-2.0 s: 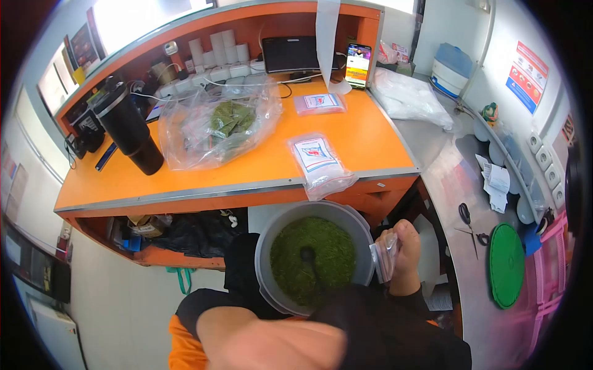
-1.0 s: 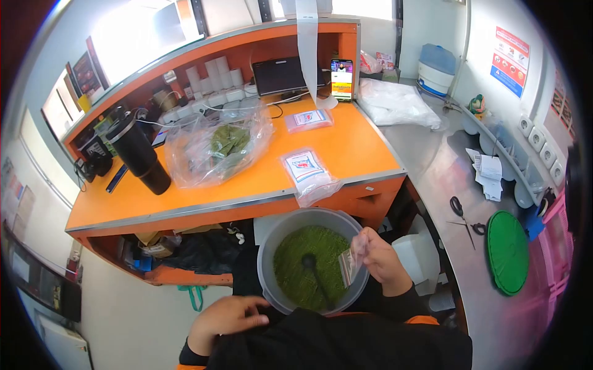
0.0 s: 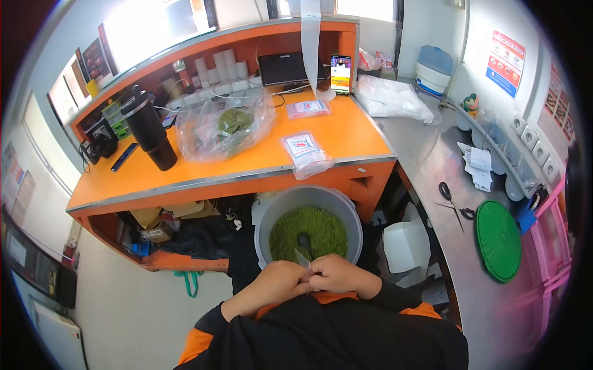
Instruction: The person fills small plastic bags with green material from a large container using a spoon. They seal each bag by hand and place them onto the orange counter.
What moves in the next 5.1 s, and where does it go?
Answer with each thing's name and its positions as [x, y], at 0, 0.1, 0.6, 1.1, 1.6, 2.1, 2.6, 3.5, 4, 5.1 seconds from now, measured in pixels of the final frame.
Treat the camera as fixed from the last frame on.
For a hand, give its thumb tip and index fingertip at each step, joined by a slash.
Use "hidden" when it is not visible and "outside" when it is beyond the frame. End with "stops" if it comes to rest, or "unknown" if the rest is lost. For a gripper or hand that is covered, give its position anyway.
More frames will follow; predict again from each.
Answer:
small clear zip bag: [303, 262] [302, 263] [295, 269] [293, 250] [253, 213] [258, 278] [280, 214] [300, 215] [307, 221] [311, 223]
black spoon: [306, 245] [306, 245] [306, 245] [305, 240] [304, 236] [307, 249] [327, 216] [311, 216] [301, 216] [301, 216]
left hand: [313, 287]/[304, 283] [311, 288]/[305, 286] [296, 266]/[287, 267] [294, 268]/[307, 242] [244, 217]/[265, 199] [249, 276]/[271, 277] [292, 230]/[284, 198] [310, 227]/[294, 200] [302, 219]/[300, 217] [304, 222]/[301, 222]
right hand: [311, 281]/[311, 282] [312, 281]/[313, 281] [304, 271]/[303, 267] [306, 262]/[299, 255] [322, 245]/[323, 243] [327, 244]/[327, 244] [352, 222]/[352, 219] [308, 223]/[306, 217] [319, 215]/[317, 201] [317, 216]/[317, 215]

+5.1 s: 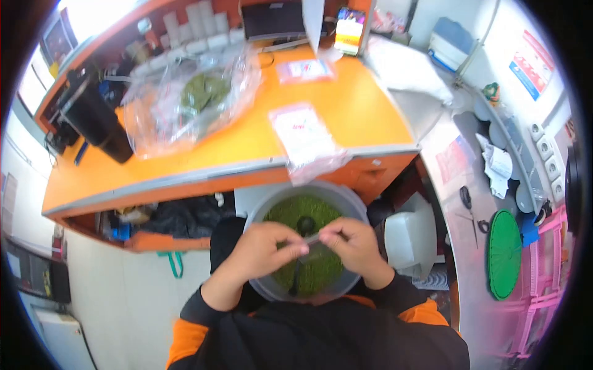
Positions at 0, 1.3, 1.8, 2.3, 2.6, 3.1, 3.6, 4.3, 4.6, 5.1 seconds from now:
small clear zip bag: hidden hidden hidden hidden hidden hidden [339, 191] [308, 229] [309, 252] [296, 259]
labelled pack of small zip bags: [306, 141] [303, 132] [298, 122] [296, 122] [303, 126] [302, 127] [305, 136] stops
left hand: [305, 249]/[300, 246] [176, 91]/[150, 60] [308, 153]/[298, 140] [309, 154]/[301, 146] [313, 152]/[310, 150] [318, 150]/[315, 145] [320, 196]/[316, 169] [310, 252]/[307, 249] [303, 254]/[299, 254] [289, 248]/[281, 252]
right hand: [322, 237]/[321, 233] [327, 178]/[330, 167] [323, 176]/[325, 164] [324, 184]/[327, 174] [327, 174]/[327, 164] [324, 166]/[326, 158] [354, 195]/[353, 192] [317, 235]/[325, 229] [315, 254]/[317, 255] [305, 265]/[301, 256]

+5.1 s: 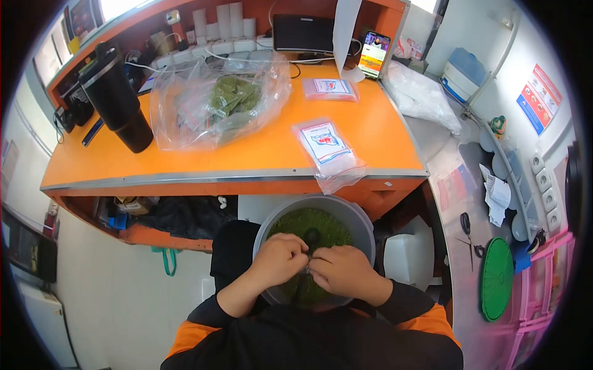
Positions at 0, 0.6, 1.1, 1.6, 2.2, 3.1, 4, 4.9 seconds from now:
small clear zip bag: [308, 268] [309, 284] [291, 253] [256, 242] [279, 247] [312, 242] [330, 254] hidden
black spoon: [310, 242] [310, 242] [310, 242] [313, 233] [316, 264] hidden [325, 277] [325, 277]
labelled pack of small zip bags: [329, 152] [329, 152] [329, 152] [329, 152] [329, 152] [329, 152] [329, 152] [323, 134]
left hand: [302, 257]/[294, 260] [318, 269]/[322, 258] [289, 277]/[305, 242] [265, 269]/[267, 211] [292, 272]/[288, 221] [317, 255]/[308, 221] [320, 255]/[317, 254] [277, 131]/[272, 97]
right hand: [316, 274]/[315, 265] [320, 281]/[322, 274] [325, 276]/[322, 259] [329, 252]/[324, 247] [337, 265]/[338, 267] [328, 260]/[329, 247] [345, 248]/[348, 240] [339, 172]/[341, 164]

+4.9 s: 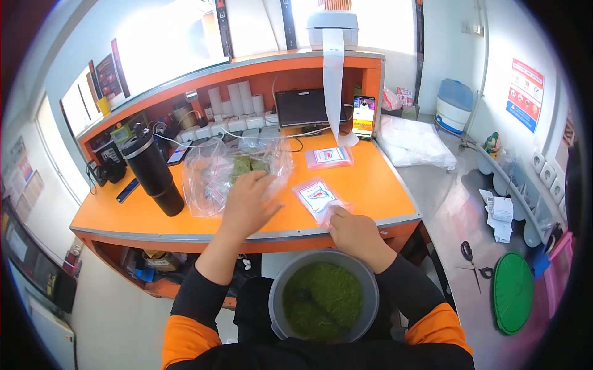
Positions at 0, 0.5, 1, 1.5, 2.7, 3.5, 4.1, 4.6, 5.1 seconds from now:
small clear zip bag: hidden hidden hidden [334, 270] [314, 302] [257, 293] [255, 304] [282, 292] [306, 298]
small clear zip bag: hidden hidden hidden hidden [340, 279] [324, 289] [313, 295] [322, 290] [322, 290]
black spoon: [315, 305] [315, 305] [315, 305] [315, 305] [315, 305] [315, 305] [305, 282] [320, 313] [326, 287]
left hand: [278, 202]/[273, 176] [202, 152]/[198, 148] [201, 125]/[188, 116] [339, 292]/[339, 266] [311, 303]/[307, 302] [232, 273]/[273, 265] [254, 307]/[270, 278] [294, 307]/[287, 268] [316, 309]/[308, 279]
right hand: [333, 228]/[334, 222] [341, 224]/[342, 222] [337, 223]/[341, 221] [353, 253]/[351, 259] [321, 308]/[322, 303] [327, 307]/[332, 303] [323, 293]/[326, 287] [340, 311]/[341, 311] [348, 290]/[349, 287]

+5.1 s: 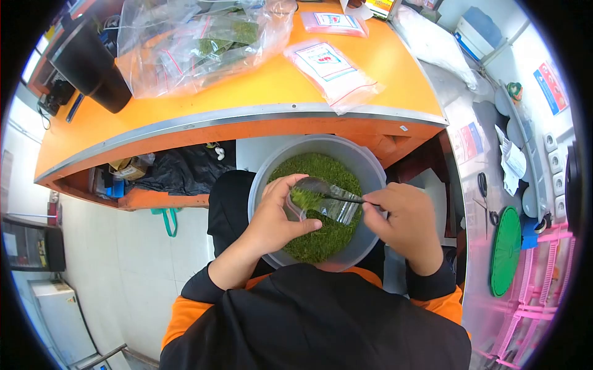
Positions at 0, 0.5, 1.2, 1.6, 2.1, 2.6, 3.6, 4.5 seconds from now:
small clear zip bag: [298, 203] [291, 202] [313, 220] [317, 211] [232, 82] [234, 31] stops
small clear zip bag: [339, 204] [339, 204] [339, 204] [333, 202] [329, 201] [335, 194] [326, 181] [320, 209]
black spoon: [333, 195] [320, 198] [307, 202] [307, 202] [307, 202] [307, 202] hidden hidden
left hand: [317, 226]/[306, 179] [310, 214]/[288, 177] [304, 216]/[299, 219] [308, 209]/[300, 210] [177, 40]/[175, 41] [232, 30]/outside [324, 206]/[327, 202] [307, 218]/[298, 219]
right hand: [369, 207]/[371, 201] [317, 204]/[317, 195] [334, 207]/[331, 196] [339, 198]/[335, 186] [346, 197]/[345, 196] [350, 194]/[341, 188] [344, 198]/[348, 194] [336, 224]/[337, 220]

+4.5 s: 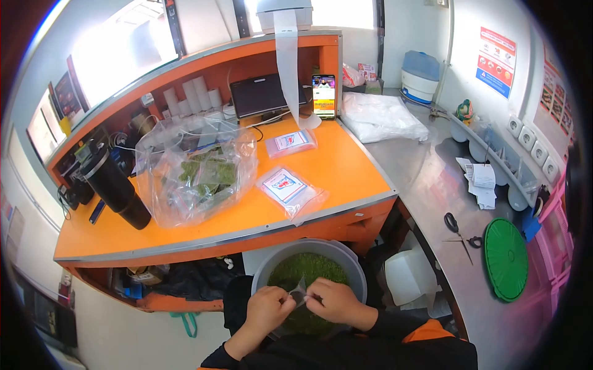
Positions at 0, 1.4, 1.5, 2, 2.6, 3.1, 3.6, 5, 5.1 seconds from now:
small clear zip bag: [299, 292] [262, 297] [261, 297] [255, 295] [258, 292] [292, 287] [296, 286] [208, 163] [205, 154]
black spoon: hidden [303, 292] [305, 294] [298, 294] [311, 312] [321, 277] [295, 298] stops
left hand: [291, 300]/[285, 302] [272, 316]/[273, 281] [271, 316]/[272, 281] [260, 310]/[264, 276] [271, 309]/[262, 270] [302, 299]/[290, 271] [303, 297]/[289, 272] [183, 166]/[168, 156] [189, 168]/[162, 146]
right hand: [311, 300]/[313, 298] [319, 297]/[318, 293] [321, 298]/[321, 296] [318, 298]/[315, 291] [327, 307]/[331, 307] [346, 280]/[346, 276] [310, 298]/[305, 285] [315, 217]/[309, 207] [312, 213]/[305, 202]

